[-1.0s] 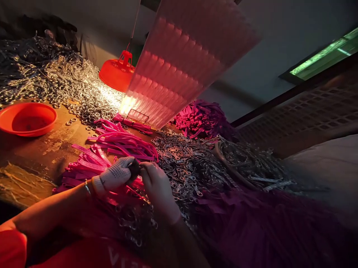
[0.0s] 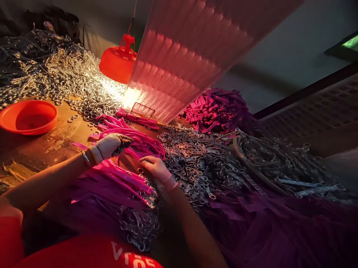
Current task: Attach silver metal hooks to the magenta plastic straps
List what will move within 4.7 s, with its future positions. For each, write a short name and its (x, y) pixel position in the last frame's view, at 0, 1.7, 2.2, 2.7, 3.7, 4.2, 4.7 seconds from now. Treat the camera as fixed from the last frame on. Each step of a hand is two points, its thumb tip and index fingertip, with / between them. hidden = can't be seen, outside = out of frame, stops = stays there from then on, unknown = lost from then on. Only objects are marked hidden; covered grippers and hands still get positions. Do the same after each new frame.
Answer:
magenta plastic strap: (132, 151) (132, 173) (127, 168) hidden hidden hidden hidden
silver metal hook: hidden hidden hidden hidden (136, 168) (141, 158) (147, 147)
right hand: (141, 161)/(138, 163) (134, 173)/(137, 171) (137, 199)/(150, 194) (177, 163)/(175, 161) (144, 172)/(136, 164) (129, 167)/(127, 156) (145, 151)/(145, 146)

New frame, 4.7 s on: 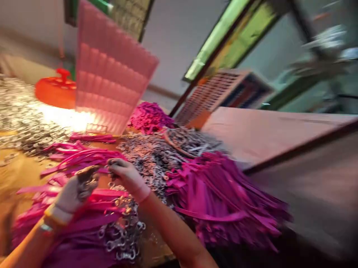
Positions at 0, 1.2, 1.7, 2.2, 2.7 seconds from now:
silver metal hook: (109, 165) (98, 177) (105, 154) (124, 172) (109, 180)
magenta plastic strap: hidden hidden hidden (115, 170) (108, 183)
right hand: (107, 169)/(106, 165) (98, 178)/(95, 181) (103, 157)/(109, 164) (125, 170)/(121, 171) (113, 181)/(109, 179)

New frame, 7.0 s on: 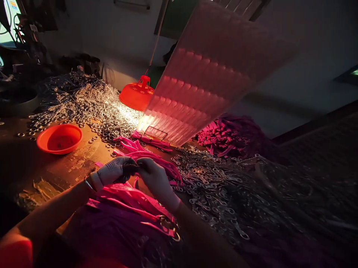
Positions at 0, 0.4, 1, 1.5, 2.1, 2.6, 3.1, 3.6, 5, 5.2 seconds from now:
silver metal hook: (138, 166) (147, 181) (161, 184) hidden hidden hidden hidden hidden hidden hidden
magenta plastic strap: (130, 165) (140, 196) (151, 197) hidden hidden hidden hidden hidden hidden hidden
silver metal hook: hidden hidden hidden hidden (179, 200) (165, 198) (166, 200) (173, 202) hidden hidden
magenta plastic strap: hidden hidden hidden hidden hidden (159, 212) (153, 180) (150, 194) hidden hidden
left hand: (137, 167)/(134, 172) (147, 181)/(143, 188) (161, 181)/(158, 182) (150, 163)/(153, 161) (182, 199)/(182, 196) (166, 202)/(162, 206) (161, 201)/(156, 208) (148, 182)/(149, 182) (153, 190)/(157, 198) (156, 201)/(152, 204)
right hand: (138, 168)/(136, 164) (150, 182)/(146, 179) (160, 185)/(158, 184) (172, 182)/(170, 183) (185, 201)/(178, 200) (170, 203)/(164, 197) (167, 207)/(166, 197) (163, 213)/(169, 210) (162, 198)/(161, 190) (160, 199)/(156, 190)

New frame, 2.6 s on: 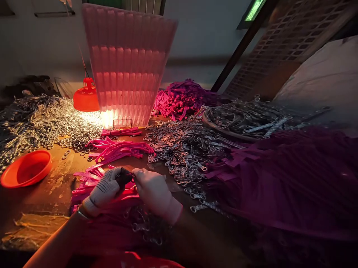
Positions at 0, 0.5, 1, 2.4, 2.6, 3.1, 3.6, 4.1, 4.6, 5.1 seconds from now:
silver metal hook: (133, 176) (136, 177) (141, 175) hidden hidden hidden hidden hidden hidden hidden
magenta plastic strap: (128, 188) (120, 166) (119, 178) hidden hidden hidden hidden hidden hidden hidden
silver metal hook: hidden hidden hidden (125, 174) (123, 177) (127, 175) (134, 170) (130, 175) (133, 182) (131, 190)
magenta plastic strap: hidden hidden hidden hidden hidden hidden (132, 150) (122, 184) (127, 191) (123, 184)
left hand: (130, 177)/(130, 182) (130, 179)/(129, 187) (113, 169)/(116, 169) (120, 174)/(126, 179) (121, 180)/(121, 185) (121, 172)/(123, 177) (133, 150)/(132, 153) (125, 171)/(124, 179) (127, 189)/(130, 194) (124, 194)/(128, 198)
right hand: (136, 177)/(133, 175) (137, 181)/(136, 174) (135, 187)/(141, 183) (127, 176)/(127, 171) (126, 177)/(124, 173) (126, 178)/(129, 185) (135, 171)/(131, 170) (135, 176)/(130, 171) (137, 185)/(133, 174) (131, 195)/(135, 194)

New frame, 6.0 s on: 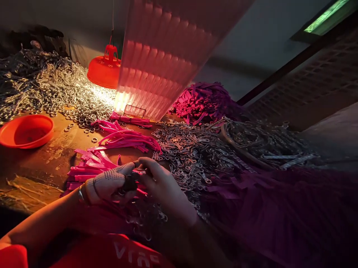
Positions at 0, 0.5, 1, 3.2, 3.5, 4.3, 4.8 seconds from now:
silver metal hook: (140, 170) (138, 175) (135, 180) (135, 199) (131, 200) (152, 203) hidden
magenta plastic strap: hidden hidden hidden (130, 197) (123, 202) (122, 196) hidden
left hand: (137, 185)/(145, 172) (138, 186)/(141, 183) (135, 183)/(134, 187) unknown
right hand: (145, 172)/(138, 163) (142, 174)/(140, 173) (139, 180)/(135, 179) (136, 200)/(135, 187) (127, 210)/(136, 200) (146, 210)/(157, 199) (180, 177)/(175, 175)

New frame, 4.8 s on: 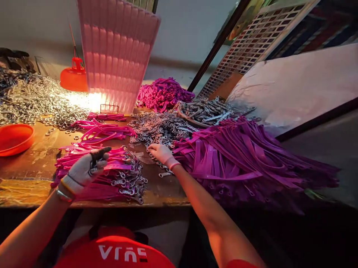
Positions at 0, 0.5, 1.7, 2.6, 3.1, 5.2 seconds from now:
silver metal hook: hidden hidden (159, 174) (154, 181) (136, 182) (142, 165)
left hand: (102, 155)/(109, 150) (97, 168)/(103, 161) (82, 189)/(85, 187) (76, 204)/(76, 202) (106, 199)/(111, 181) unknown
right hand: (151, 150)/(148, 150) (133, 139)/(134, 138) (159, 174)/(157, 170) (155, 179)/(155, 175) (139, 182)/(135, 178) (143, 165)/(140, 163)

